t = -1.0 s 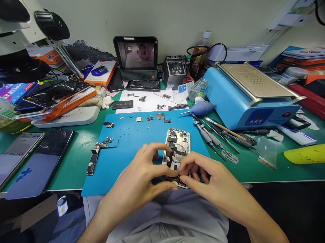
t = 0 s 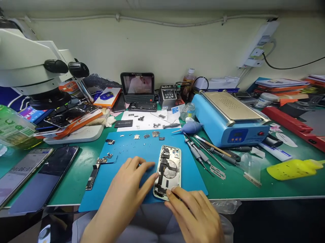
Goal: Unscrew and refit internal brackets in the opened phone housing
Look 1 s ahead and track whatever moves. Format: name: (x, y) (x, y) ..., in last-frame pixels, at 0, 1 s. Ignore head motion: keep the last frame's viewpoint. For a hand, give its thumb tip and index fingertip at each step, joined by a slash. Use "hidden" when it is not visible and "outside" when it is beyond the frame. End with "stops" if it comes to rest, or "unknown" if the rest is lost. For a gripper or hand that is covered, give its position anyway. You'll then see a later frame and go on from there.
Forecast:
opened phone housing: (169, 172) (148, 157)
left hand: (154, 171)/(156, 165) (144, 168)/(147, 165)
right hand: (172, 203)/(168, 195) (203, 168)/(198, 158)

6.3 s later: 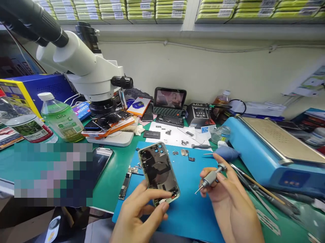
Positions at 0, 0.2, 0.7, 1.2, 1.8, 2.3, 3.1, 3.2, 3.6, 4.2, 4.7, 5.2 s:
opened phone housing: (158, 173) (179, 169) (182, 173) (183, 172) (183, 172) (182, 172) (182, 172) (182, 171) (182, 171) stops
gray precision screwdriver: (211, 178) (209, 184) (207, 186) (208, 187) (208, 187) (208, 187) (209, 187) (209, 187) (210, 187) (210, 186) (217, 184) (200, 181)
left hand: (173, 197)/(173, 193) (190, 199)/(189, 187) (190, 194)/(193, 193) (187, 195)/(193, 189) (186, 194)/(192, 188) (185, 195)/(193, 190) (185, 194)/(192, 189) (185, 194)/(192, 189) (185, 195)/(192, 192) (183, 194)/(192, 192) (177, 191)/(187, 199) (178, 190)/(186, 200)
right hand: (217, 167)/(213, 155) (215, 176)/(215, 161) (214, 182)/(214, 166) (212, 183)/(214, 166) (212, 183)/(215, 167) (212, 181)/(215, 166) (213, 180)/(215, 165) (213, 180)/(216, 165) (215, 181)/(217, 166) (214, 179)/(217, 165) (208, 185)/(226, 169) (195, 184)/(203, 163)

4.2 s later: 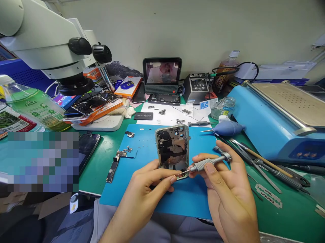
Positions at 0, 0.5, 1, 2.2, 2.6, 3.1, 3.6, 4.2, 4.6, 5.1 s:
gray precision screwdriver: (205, 164) (211, 162) (192, 160) (184, 159) (182, 154) (180, 151) (178, 154) (181, 157) (181, 162) (182, 160)
left hand: (173, 173)/(184, 170) (167, 170)/(178, 178) (168, 169)/(177, 180) (170, 172)/(176, 186) (171, 175)/(176, 188) (171, 172)/(175, 188) (170, 172)/(175, 188) (169, 172)/(174, 187) (170, 173)/(176, 188) (176, 176)/(184, 182)
right hand: (209, 156)/(215, 140) (201, 163)/(224, 143) (187, 163)/(195, 139) (182, 162)/(178, 140) (183, 154)/(174, 142) (180, 153)/(171, 143) (181, 152)/(171, 143) (178, 152)/(172, 144) (181, 152)/(173, 143) (180, 158)/(176, 141)

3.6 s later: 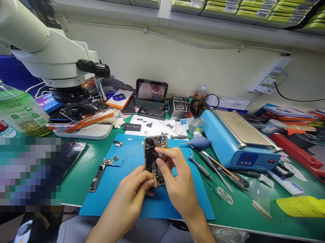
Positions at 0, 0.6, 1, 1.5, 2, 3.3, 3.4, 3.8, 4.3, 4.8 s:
gray precision screwdriver: (159, 159) (161, 162) (162, 166) (163, 165) (173, 165) (173, 165) (173, 165) (172, 164) (171, 164) (179, 165)
left hand: (152, 176)/(155, 191) (152, 177)/(155, 190) (153, 178)/(156, 191) (157, 180)/(163, 186) (158, 182)/(164, 181) (158, 182)/(164, 180) (158, 182)/(164, 180) (159, 181)/(165, 181) (158, 181)/(164, 182) (153, 184)/(163, 182)
right hand: (162, 158)/(155, 151) (160, 158)/(155, 151) (162, 158)/(156, 151) (161, 164)/(159, 149) (174, 161)/(180, 144) (178, 160)/(181, 144) (178, 160)/(181, 144) (178, 160)/(181, 144) (177, 160)/(180, 144) (184, 160)/(191, 143)

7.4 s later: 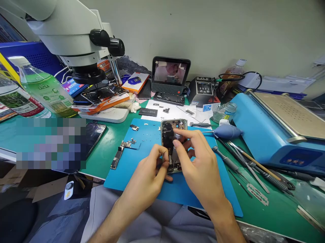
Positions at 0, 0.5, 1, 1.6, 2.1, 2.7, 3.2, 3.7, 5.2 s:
opened phone housing: (174, 146) (173, 146) (173, 145) (172, 145) (171, 146) (176, 158) (181, 169) (186, 180) (194, 176)
gray precision screwdriver: (176, 150) (175, 149) (175, 148) (174, 149) (174, 147) (234, 162) (233, 166) (235, 162) (246, 176)
right hand: (176, 140)/(173, 132) (174, 141)/(171, 133) (175, 141)/(170, 135) (174, 143)/(169, 136) (174, 144)/(170, 137) (241, 158)/(244, 142) (232, 167)/(224, 155) (239, 167)/(232, 157) (200, 225)/(188, 221)

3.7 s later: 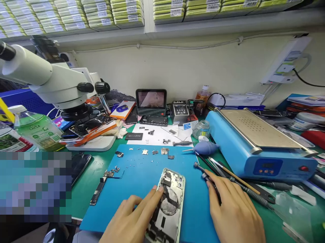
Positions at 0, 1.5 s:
opened phone housing: (168, 206) (172, 200)
gray precision screwdriver: (207, 178) (215, 192)
left hand: (161, 239)/(161, 187) (154, 216)/(158, 224)
right hand: (210, 183)/(205, 172) outside

